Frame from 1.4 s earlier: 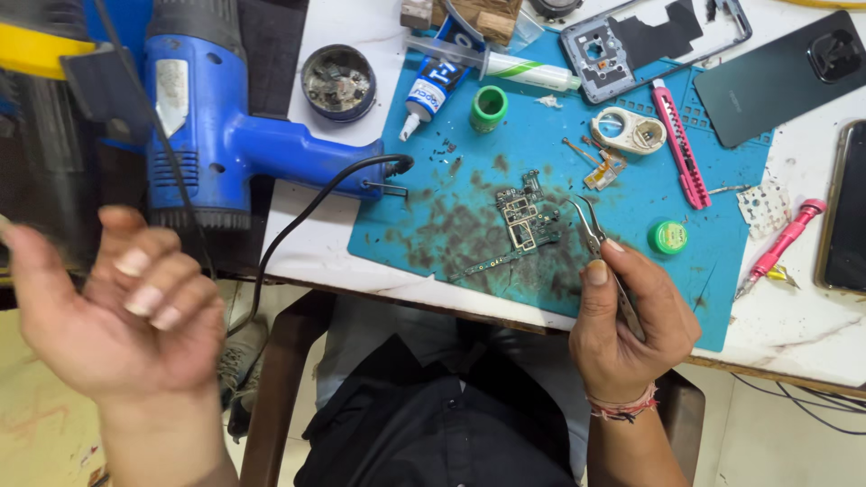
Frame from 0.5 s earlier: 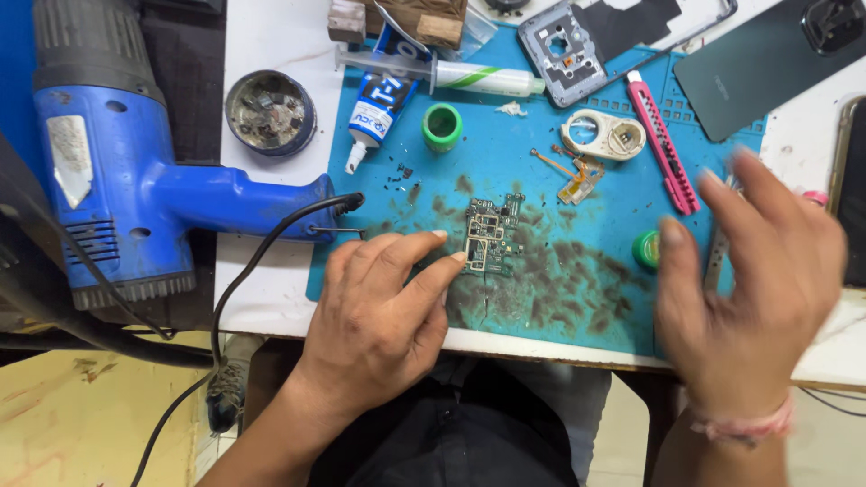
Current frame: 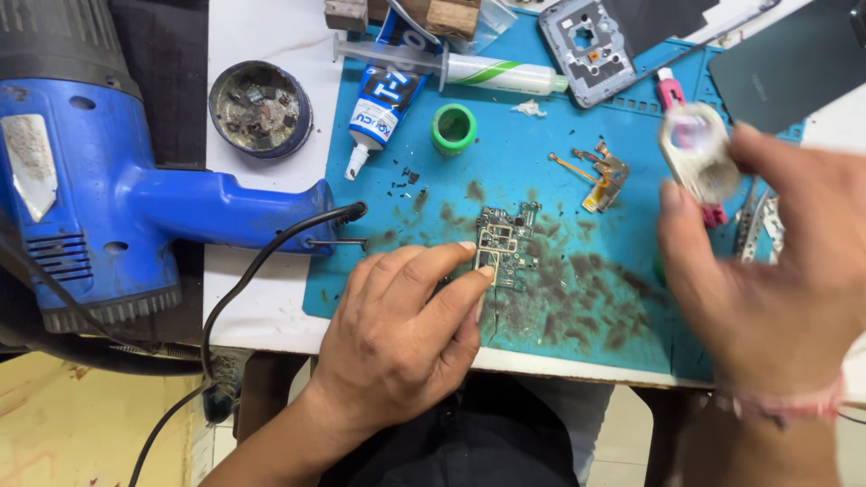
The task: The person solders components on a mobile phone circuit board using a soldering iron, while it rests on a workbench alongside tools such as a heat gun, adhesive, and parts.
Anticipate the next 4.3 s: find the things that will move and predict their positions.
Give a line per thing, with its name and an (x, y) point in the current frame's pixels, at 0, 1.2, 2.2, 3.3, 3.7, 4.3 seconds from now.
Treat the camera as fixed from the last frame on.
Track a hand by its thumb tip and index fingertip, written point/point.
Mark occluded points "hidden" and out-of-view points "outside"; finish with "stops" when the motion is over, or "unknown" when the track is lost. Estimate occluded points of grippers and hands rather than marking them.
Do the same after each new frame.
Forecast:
phone circuit board: (501, 249) (501, 247) (500, 246) (507, 255) (503, 266) (501, 272)
white magnifier loupe: (700, 152) (551, 275) (551, 278) (623, 249) stops
left hand: (471, 307)/(481, 268) (483, 334)/(507, 251) (478, 330)/(508, 252) (490, 325)/(509, 256) (487, 336)/(488, 283) (482, 342)/(480, 308)
right hand: (681, 225)/(719, 174) (542, 301)/(588, 274) (538, 304)/(587, 278) (638, 289)/(686, 278) (686, 329)/(747, 331) (733, 351)/(767, 354)

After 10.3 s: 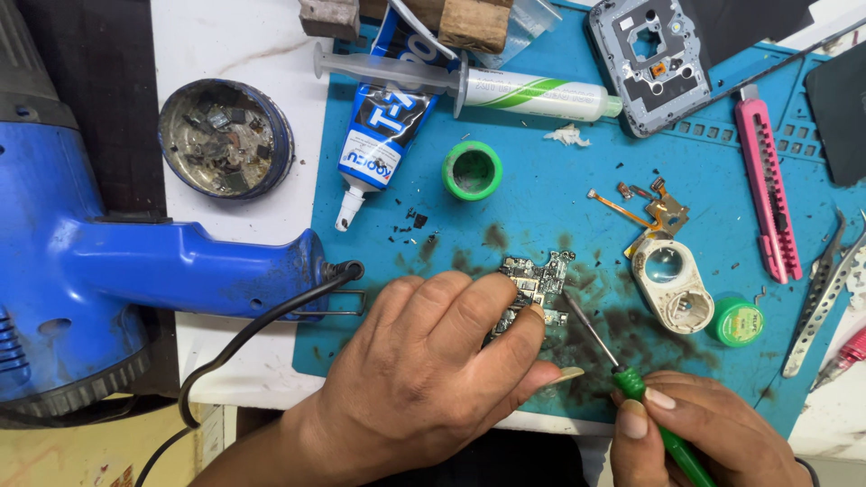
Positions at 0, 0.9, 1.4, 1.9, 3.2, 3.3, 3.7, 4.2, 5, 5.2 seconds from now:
phone circuit board: (536, 289) (537, 289) (536, 288) (536, 288) (533, 355) (533, 387) (542, 389) (555, 344) (563, 306) (553, 299)
green soldering iron: (635, 391) (634, 389) (630, 388) (633, 387) (689, 404) (689, 413) (702, 414) (687, 413) (669, 395) (661, 417)
left hand: (552, 374)/(530, 318) (552, 373)/(530, 317) (551, 370)/(530, 318) (550, 370)/(530, 317) (525, 385)/(520, 269) (484, 400)/(538, 296) (491, 401)/(558, 313) (540, 399)/(538, 315) (530, 379)/(517, 332) (516, 373)/(500, 337)
right hand: (631, 394)/(664, 385) (623, 393)/(656, 386) (622, 392)/(654, 387) (624, 393)/(654, 385) (676, 416)/(693, 393) (683, 428)/(700, 404) (691, 439)/(711, 413) (688, 438)/(713, 420) (655, 406)/(699, 402) (675, 448)/(693, 407)

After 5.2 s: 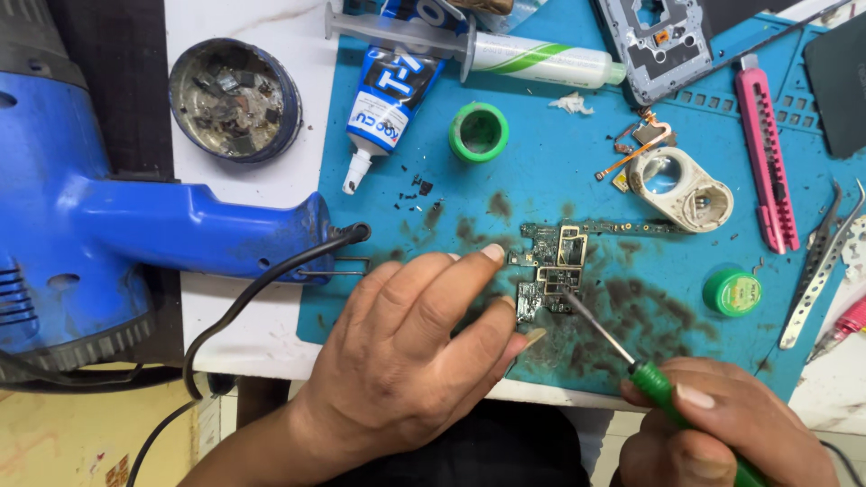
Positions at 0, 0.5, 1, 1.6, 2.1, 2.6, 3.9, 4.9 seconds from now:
green soldering iron: (658, 388) (629, 383) (623, 378) stops
left hand: (518, 340)/(502, 303) (519, 330)/(504, 301) (510, 323)/(505, 302) stops
right hand: (671, 418)/(690, 379) (654, 399)/(659, 391) (646, 394)/(652, 383) (642, 394)/(648, 386) (644, 392)/(649, 388) (644, 394)/(650, 387) (644, 387)/(651, 375) (646, 390)/(652, 383)

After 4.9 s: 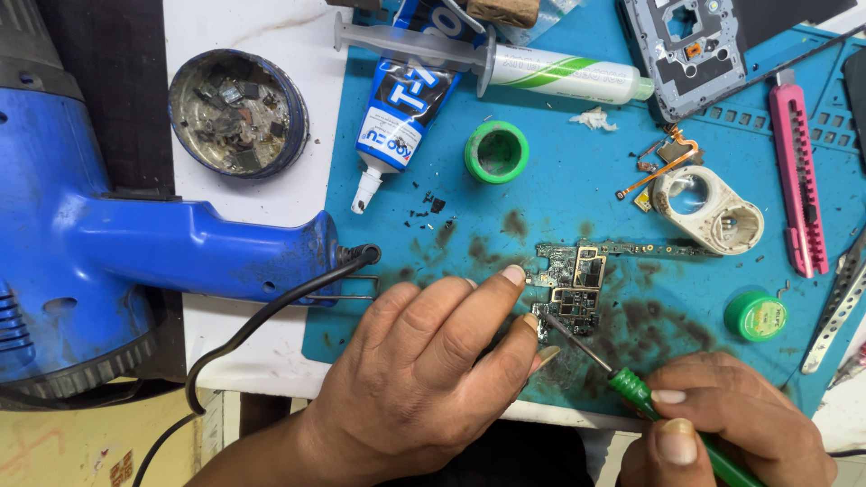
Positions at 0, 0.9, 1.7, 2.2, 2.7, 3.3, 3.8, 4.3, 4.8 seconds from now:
green soldering iron: (637, 395) (638, 397) (638, 398) (637, 402) (634, 405) (639, 414) (632, 406) stops
right hand: (663, 414)/(669, 406) (659, 416)/(667, 408) (660, 419)/(669, 413) (667, 420)/(675, 417) (660, 426)/(666, 425) (663, 435)/(672, 428) (651, 427)/(669, 416) (654, 430)/(669, 420) (652, 430)/(662, 424)

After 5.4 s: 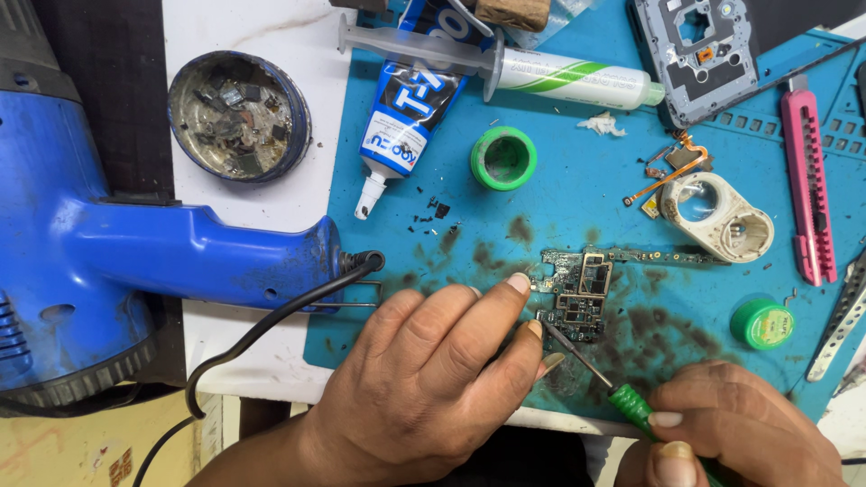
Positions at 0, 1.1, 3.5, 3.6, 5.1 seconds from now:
phone circuit board: (578, 294) (578, 294) (637, 391) (631, 388) (623, 389)
left hand: (520, 355)/(526, 329) (524, 357)/(528, 330) (573, 437)/(572, 405) (569, 437)/(567, 404) (567, 444)/(561, 390)

